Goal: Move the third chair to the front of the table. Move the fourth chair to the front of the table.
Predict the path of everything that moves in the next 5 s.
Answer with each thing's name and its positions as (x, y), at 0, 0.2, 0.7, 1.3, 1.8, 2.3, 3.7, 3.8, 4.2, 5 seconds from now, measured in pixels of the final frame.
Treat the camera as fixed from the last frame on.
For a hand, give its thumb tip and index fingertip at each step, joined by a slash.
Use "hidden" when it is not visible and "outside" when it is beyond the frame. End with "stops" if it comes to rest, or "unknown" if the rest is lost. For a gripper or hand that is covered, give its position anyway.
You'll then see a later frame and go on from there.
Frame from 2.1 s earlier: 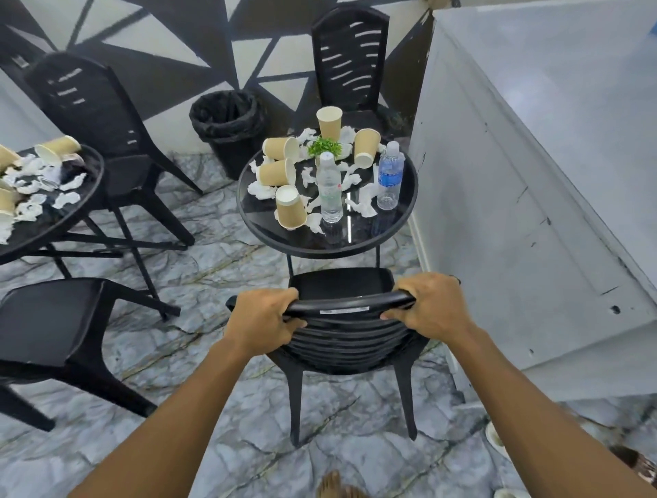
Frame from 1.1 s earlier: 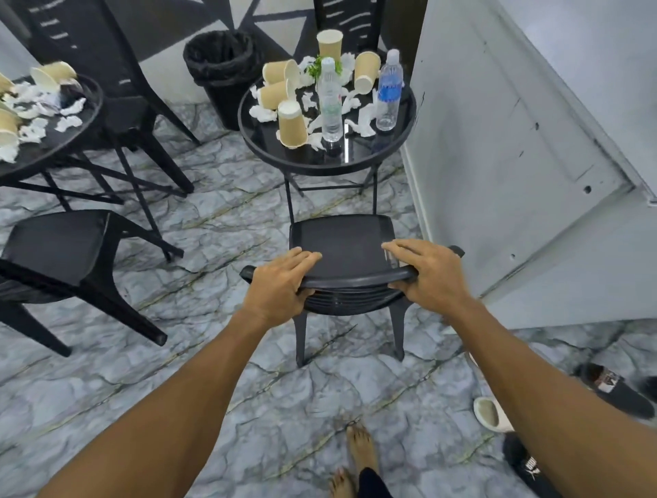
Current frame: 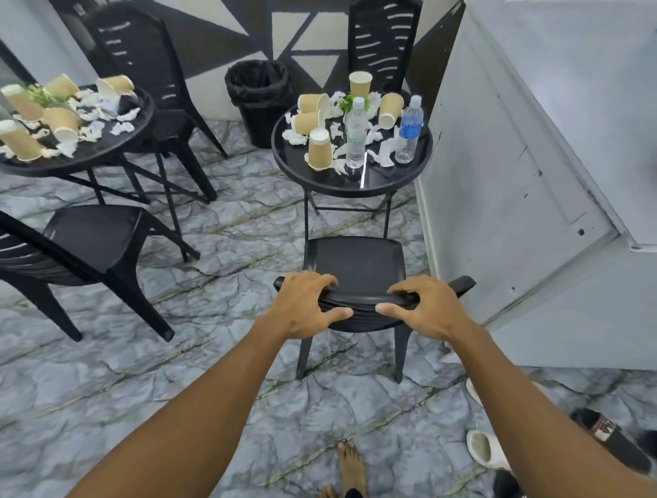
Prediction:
black plastic chair: (357, 300) (359, 297) (351, 293) (364, 288) stops
left hand: (350, 310)/(337, 287) (336, 320)/(331, 294) (294, 291)/(303, 284) (335, 288)/(321, 283) (222, 273)/(215, 253) (152, 260)/(158, 246) (201, 78)/(209, 77) (207, 74)/(214, 74) (239, 49)/(243, 51) (321, 0)/(324, 1)
right hand: (378, 305)/(388, 297) (391, 318)/(397, 299) (392, 296)/(396, 287) (356, 283)/(365, 284) (254, 271)/(258, 251) (182, 249)/(191, 242) (212, 75)/(218, 79) (223, 72)/(229, 76) (261, 55)/(266, 60) (331, 5)/(334, 10)

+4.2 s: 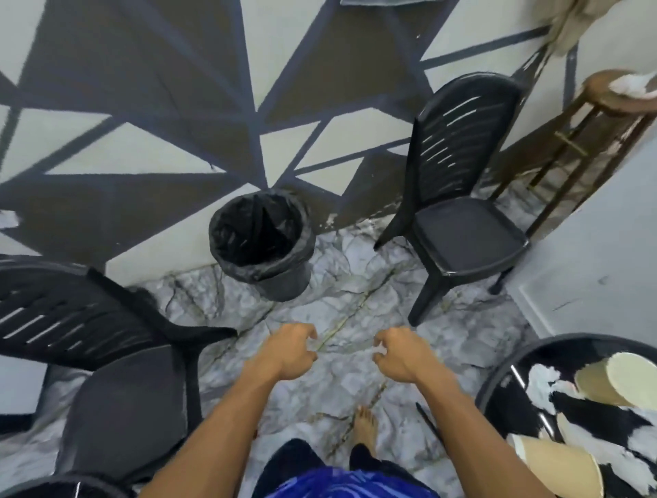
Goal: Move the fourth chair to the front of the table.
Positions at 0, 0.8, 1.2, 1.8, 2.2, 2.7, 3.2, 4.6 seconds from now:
black plastic chair: (457, 190) (457, 190) (457, 190) (468, 175) (481, 205) (501, 231) (525, 248) (500, 277)
left hand: (317, 352)/(315, 334) (393, 147)/(396, 143) (432, 83)/(437, 77) (474, 89)/(495, 90) (518, 112)/(537, 96) (554, 139)/(584, 128) (603, 150)/(639, 138) (589, 178)/(620, 180)
right hand: (374, 356)/(375, 346) (427, 159)/(429, 163) (445, 86)/(458, 89) (448, 90)/(490, 84) (491, 124)/(520, 114) (545, 154)/(558, 158) (587, 171)/(618, 183) (547, 188)/(542, 207)

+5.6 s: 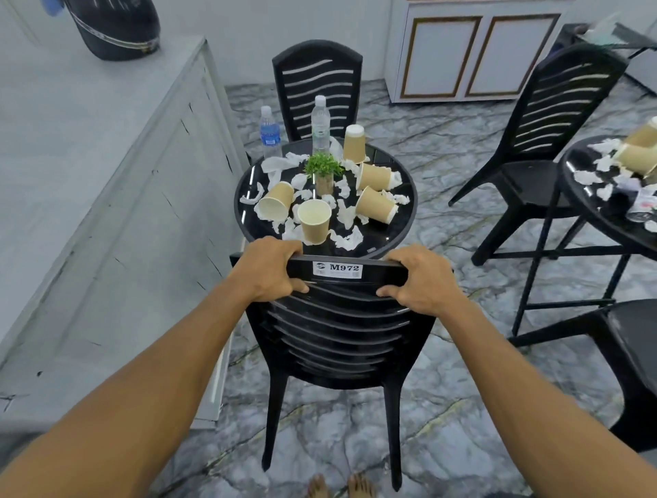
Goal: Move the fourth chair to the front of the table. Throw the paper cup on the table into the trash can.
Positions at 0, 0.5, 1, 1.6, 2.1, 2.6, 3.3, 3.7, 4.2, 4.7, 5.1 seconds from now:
black plastic chair: (334, 331) (332, 318) (321, 336) (332, 356) (336, 363) (335, 373) (338, 362) stops
left hand: (310, 292)/(297, 268) (303, 280)/(295, 262) (271, 335)/(262, 322) (286, 381)/(276, 376) (291, 406)/(285, 394) (324, 415)/(300, 403) (373, 356)/(368, 319) (439, 326)/(432, 304) (466, 249)/(460, 240) (404, 196)/(388, 187) (386, 185)/(363, 181)
right hand: (373, 292)/(380, 268) (373, 280)/(389, 260) (356, 329)/(373, 313) (374, 371)/(387, 360) (387, 383)/(395, 377) (368, 402)/(380, 397) (415, 363)/(418, 350) (488, 327)/(484, 317) (501, 247)/(490, 243) (434, 187)/(426, 188) (392, 169)/(379, 164)

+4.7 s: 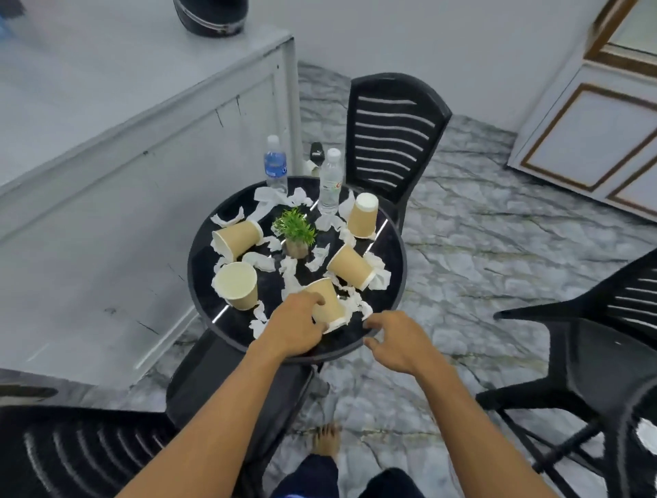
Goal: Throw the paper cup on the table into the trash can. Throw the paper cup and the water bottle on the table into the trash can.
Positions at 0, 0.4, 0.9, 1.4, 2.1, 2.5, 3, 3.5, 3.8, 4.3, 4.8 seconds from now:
brown paper cup: (326, 303) (327, 300) (327, 293) (283, 337) outside outside outside outside stops
brown paper cup: (351, 267) (346, 262) (345, 263) (305, 282) outside outside outside outside stops
left hand: (327, 324)/(323, 300) (331, 292)/(314, 271) (345, 287)/(304, 278) (309, 322)/(246, 341) unknown
right hand: (367, 337)/(364, 327) (351, 276)/(347, 260) (352, 273)/(349, 236) (321, 295)/(311, 249) outside outside outside outside outside outside (296, 362)/(277, 344)

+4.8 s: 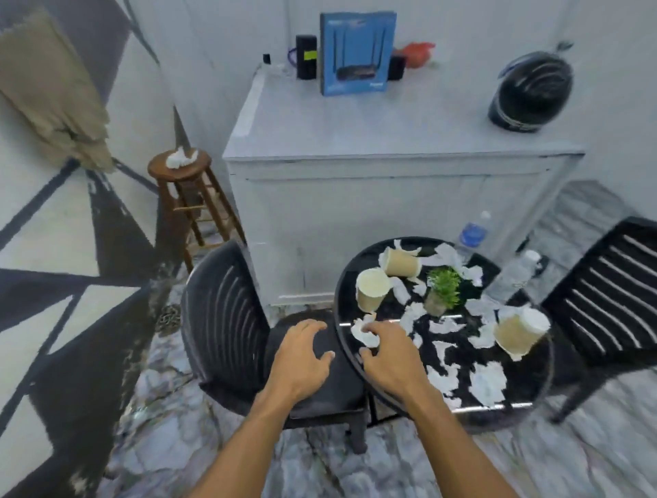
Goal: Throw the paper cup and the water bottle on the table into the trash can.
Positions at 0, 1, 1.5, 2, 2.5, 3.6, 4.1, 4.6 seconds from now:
brown paper cup: (372, 289) (375, 298) (374, 284) (217, 301) outside outside outside hidden
brown paper cup: (399, 263) (393, 261) (391, 256) (267, 255) outside outside outside hidden
left hand: (334, 350)/(326, 321) (396, 298)/(376, 259) (399, 276)/(375, 251) (249, 288)/(191, 285) outside outside outside outside
right hand: (363, 347)/(363, 327) (403, 271)/(402, 242) (401, 264)/(401, 245) (265, 271)/(275, 239) outside outside outside outside

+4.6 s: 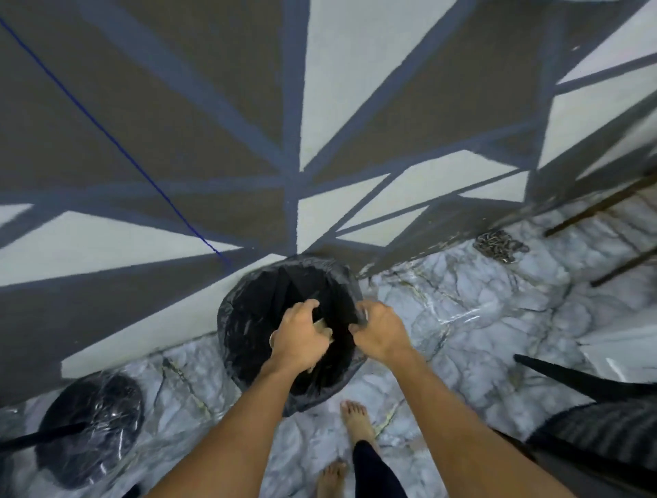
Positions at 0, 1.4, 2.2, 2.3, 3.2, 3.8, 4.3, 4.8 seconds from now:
brown paper cup: hidden hidden hidden hidden hidden outside (340, 333) (313, 321)
clear water bottle with pale label: hidden hidden hidden hidden hidden outside (272, 341) (276, 329)

